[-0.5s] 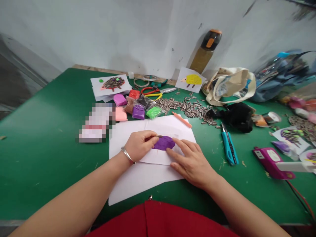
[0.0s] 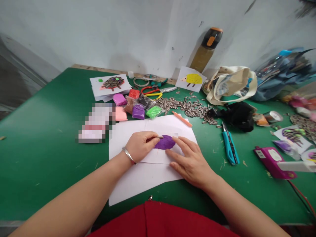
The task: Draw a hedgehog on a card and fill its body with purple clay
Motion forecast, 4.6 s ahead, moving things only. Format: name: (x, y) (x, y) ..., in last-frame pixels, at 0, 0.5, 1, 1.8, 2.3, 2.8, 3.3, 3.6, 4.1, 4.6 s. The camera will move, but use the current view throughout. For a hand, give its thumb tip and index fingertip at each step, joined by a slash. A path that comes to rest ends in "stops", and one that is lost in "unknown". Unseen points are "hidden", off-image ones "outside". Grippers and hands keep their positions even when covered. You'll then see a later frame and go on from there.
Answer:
sunflower seed: (160, 137) (161, 137) (161, 136) (161, 136) (161, 137) (161, 137) (160, 134) (165, 131) (162, 136) (164, 141)
left hand: (158, 138)/(160, 142) (159, 138)/(160, 141) (159, 138)/(160, 141) (159, 138)/(160, 141) (159, 138)/(160, 142) (158, 138)/(160, 141) (157, 136)/(160, 137) (154, 134)/(157, 133) (152, 148)/(154, 137) (152, 148)/(154, 139)
right hand: (172, 163)/(167, 152) (173, 161)/(169, 151) (176, 157)/(172, 148) (177, 151)/(173, 142) (178, 146)/(174, 138) (173, 144)/(171, 139) (162, 138)/(157, 132) (168, 131)/(164, 134) (166, 136)/(161, 137) (170, 141)/(163, 140)

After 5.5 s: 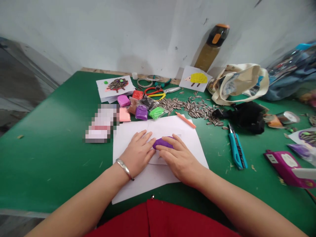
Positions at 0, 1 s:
right hand: (166, 156)/(158, 156) (173, 148)/(167, 149)

